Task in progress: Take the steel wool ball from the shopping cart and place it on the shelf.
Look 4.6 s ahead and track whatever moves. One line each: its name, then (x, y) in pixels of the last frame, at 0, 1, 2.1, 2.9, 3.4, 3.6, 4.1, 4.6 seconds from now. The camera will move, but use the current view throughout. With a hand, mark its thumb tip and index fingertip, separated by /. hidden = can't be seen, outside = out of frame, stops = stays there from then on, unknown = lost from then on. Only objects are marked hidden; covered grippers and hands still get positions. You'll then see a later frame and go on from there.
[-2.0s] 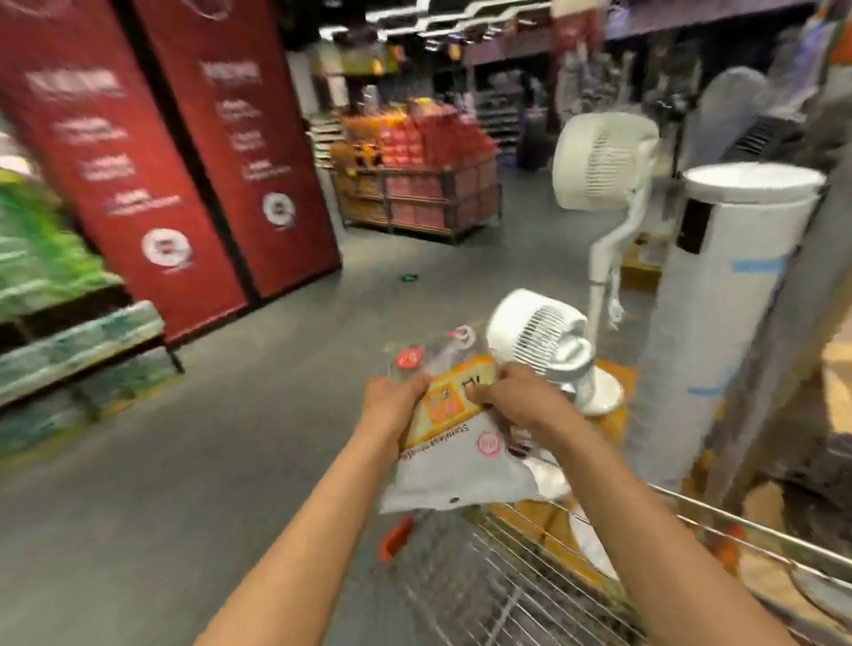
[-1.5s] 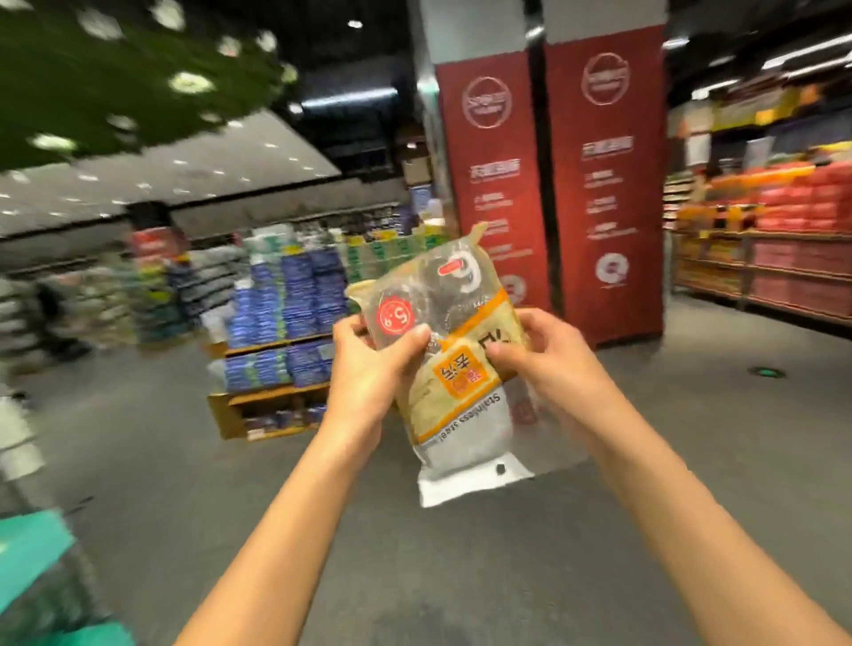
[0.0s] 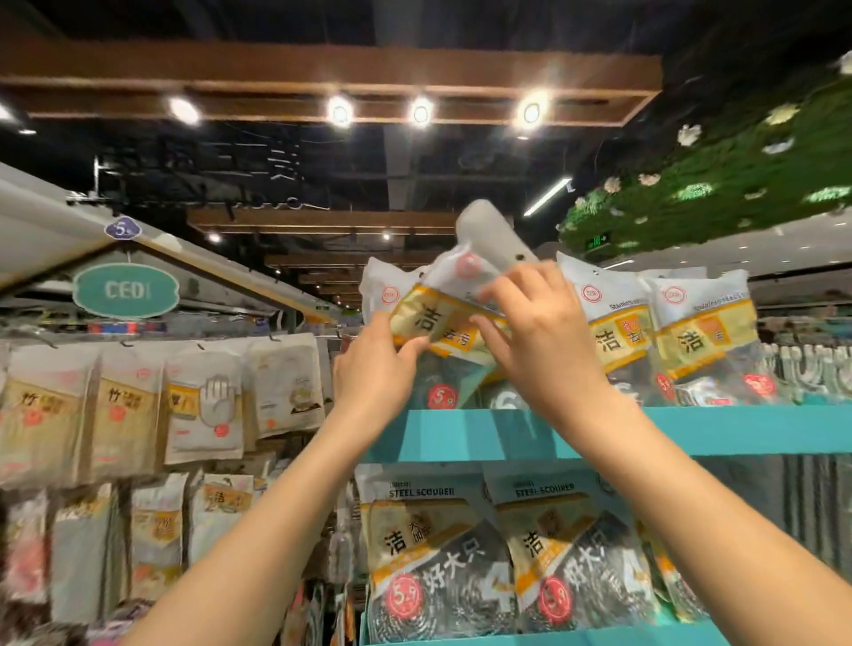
white and yellow steel wool packet: (455, 320) (419, 320) (425, 331) stops
left hand: (423, 329)/(401, 320) (405, 396)/(395, 373) (490, 370)/(491, 371) unknown
right hand: (480, 315)/(488, 302) (448, 334)/(458, 338) (575, 349)/(564, 347) unknown

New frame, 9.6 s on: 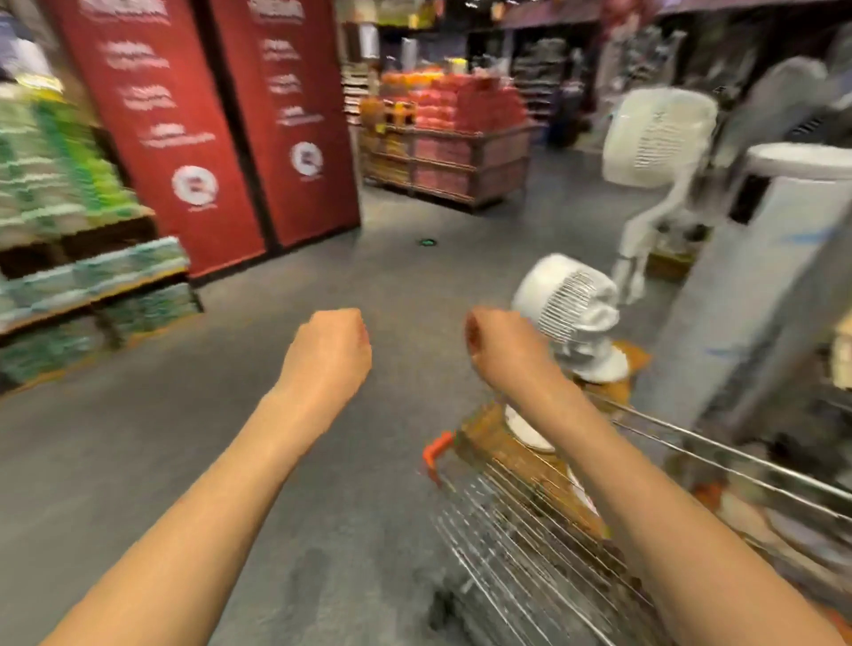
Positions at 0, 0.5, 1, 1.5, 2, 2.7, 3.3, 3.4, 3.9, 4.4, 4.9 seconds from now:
white and yellow steel wool packet: hidden outside outside outside outside (693, 359) outside outside hidden hidden hidden
left hand: (352, 337)/(352, 342) (686, 426)/(676, 432) (663, 606)/(668, 623) outside outside (679, 316)/(677, 327) outside outside unknown
right hand: (476, 339)/(468, 332) (807, 455)/(794, 457) (764, 614)/(761, 616) outside outside (690, 336)/(683, 327) outside unknown

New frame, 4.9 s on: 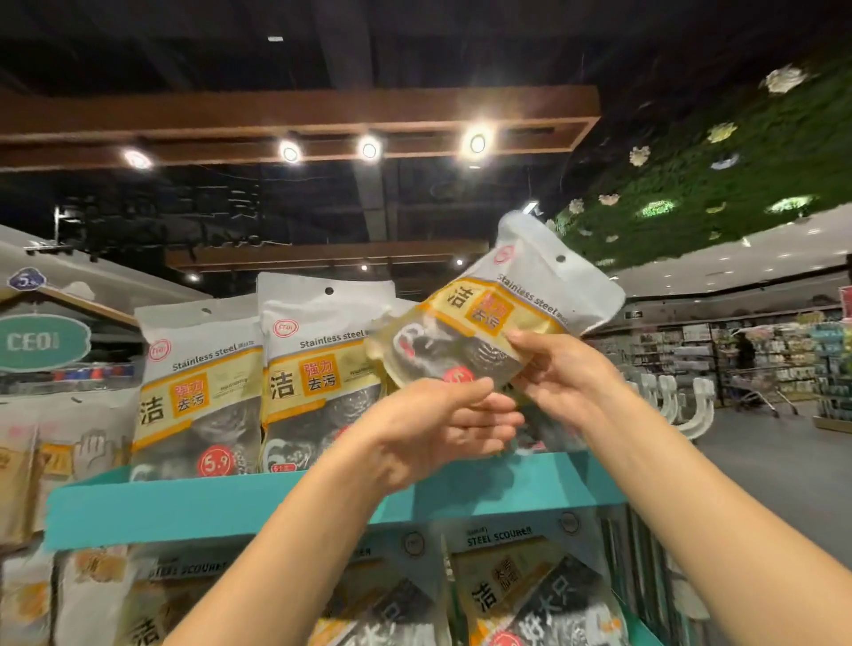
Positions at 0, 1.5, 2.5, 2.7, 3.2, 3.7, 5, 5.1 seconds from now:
white and yellow steel wool packet: (490, 313) (404, 367) stops
left hand: (492, 383)/(512, 408) outside unknown
right hand: (499, 337)/(502, 330) outside unknown

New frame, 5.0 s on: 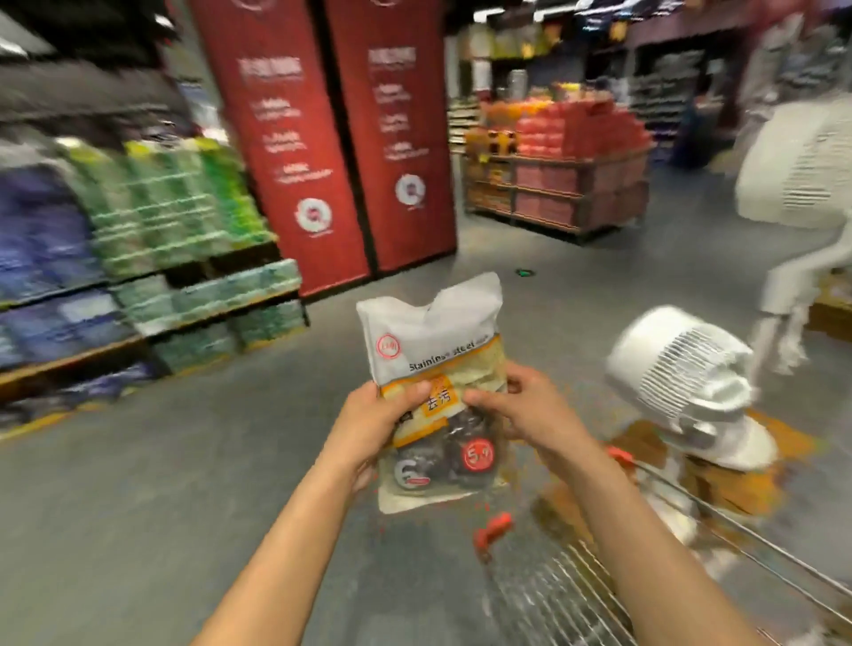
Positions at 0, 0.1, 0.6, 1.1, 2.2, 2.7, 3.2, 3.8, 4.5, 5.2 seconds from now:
white and yellow steel wool packet: (437, 396) (319, 379) outside hidden hidden hidden hidden hidden hidden hidden
left hand: (431, 394)/(434, 378) (312, 378)/(319, 361) unknown
right hand: (462, 397)/(463, 375) (347, 379)/(346, 355) outside unknown

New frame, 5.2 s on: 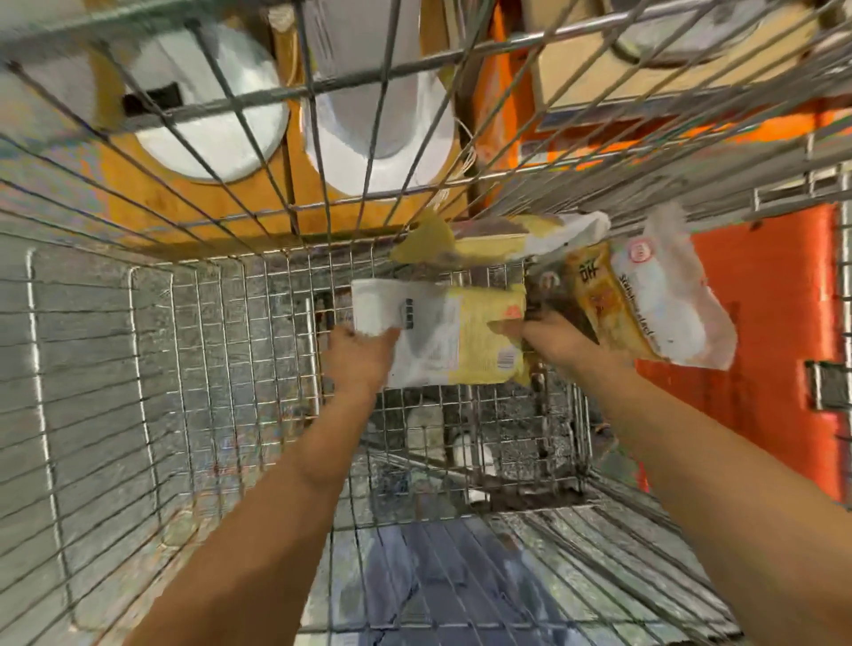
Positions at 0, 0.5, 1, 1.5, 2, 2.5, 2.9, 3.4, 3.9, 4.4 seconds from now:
white and yellow steel wool packet: (439, 333) (447, 317) hidden hidden hidden hidden hidden hidden hidden hidden
left hand: (402, 319)/(371, 339) (375, 303)/(360, 318) unknown
right hand: (484, 323)/(498, 329) (528, 312)/(556, 316) unknown

